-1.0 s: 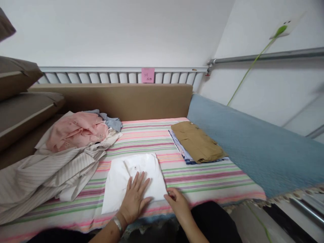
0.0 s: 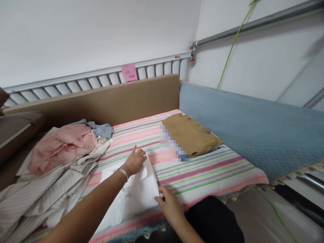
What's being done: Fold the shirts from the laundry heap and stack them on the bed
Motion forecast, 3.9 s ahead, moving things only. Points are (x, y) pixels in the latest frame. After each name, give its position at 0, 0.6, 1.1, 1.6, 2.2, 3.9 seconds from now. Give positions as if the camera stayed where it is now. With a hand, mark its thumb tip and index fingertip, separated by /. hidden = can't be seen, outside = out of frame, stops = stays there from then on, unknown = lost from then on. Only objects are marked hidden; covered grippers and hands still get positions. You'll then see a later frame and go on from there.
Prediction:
plain white collared shirt: (131, 194) (121, 193) (121, 197) (118, 199) (118, 198) (126, 193)
left hand: (141, 162)/(147, 160) (92, 193)/(93, 188) (97, 199)/(93, 204) (96, 202)/(94, 201) (96, 189)/(100, 193) (103, 182)/(106, 185)
right hand: (157, 197)/(156, 192) (140, 195)/(138, 181) (125, 188)/(125, 180) (102, 177)/(104, 183) (104, 182)/(103, 186) (129, 172)/(133, 163)

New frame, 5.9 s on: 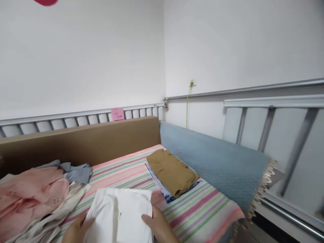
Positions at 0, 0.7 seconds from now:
plain white collared shirt: (119, 219) (172, 172)
right hand: (145, 217)/(141, 206) (184, 173)/(185, 170)

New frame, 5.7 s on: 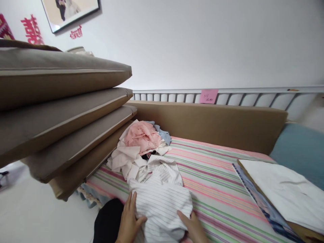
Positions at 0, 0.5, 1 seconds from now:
white pinstriped shirt: (161, 202) (197, 200) (208, 210)
left hand: (141, 215)/(135, 193) (172, 196)/(166, 178) (155, 208)/(157, 194)
right hand: (177, 209)/(179, 205) (218, 180)/(209, 178) (235, 218)/(247, 211)

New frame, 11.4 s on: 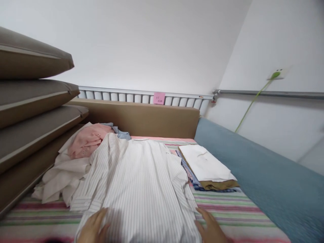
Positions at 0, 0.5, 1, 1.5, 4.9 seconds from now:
white pinstriped shirt: (142, 189) (142, 185) (141, 184) (139, 192) (142, 172)
left hand: (113, 220)/(113, 207) (122, 213)/(125, 199) (122, 213)/(124, 200) (122, 214)/(125, 200) (125, 150)/(125, 146)
right hand: (195, 216)/(194, 205) (201, 158)/(199, 160) (159, 125)/(158, 123) (182, 191)/(184, 196) (160, 151)/(160, 149)

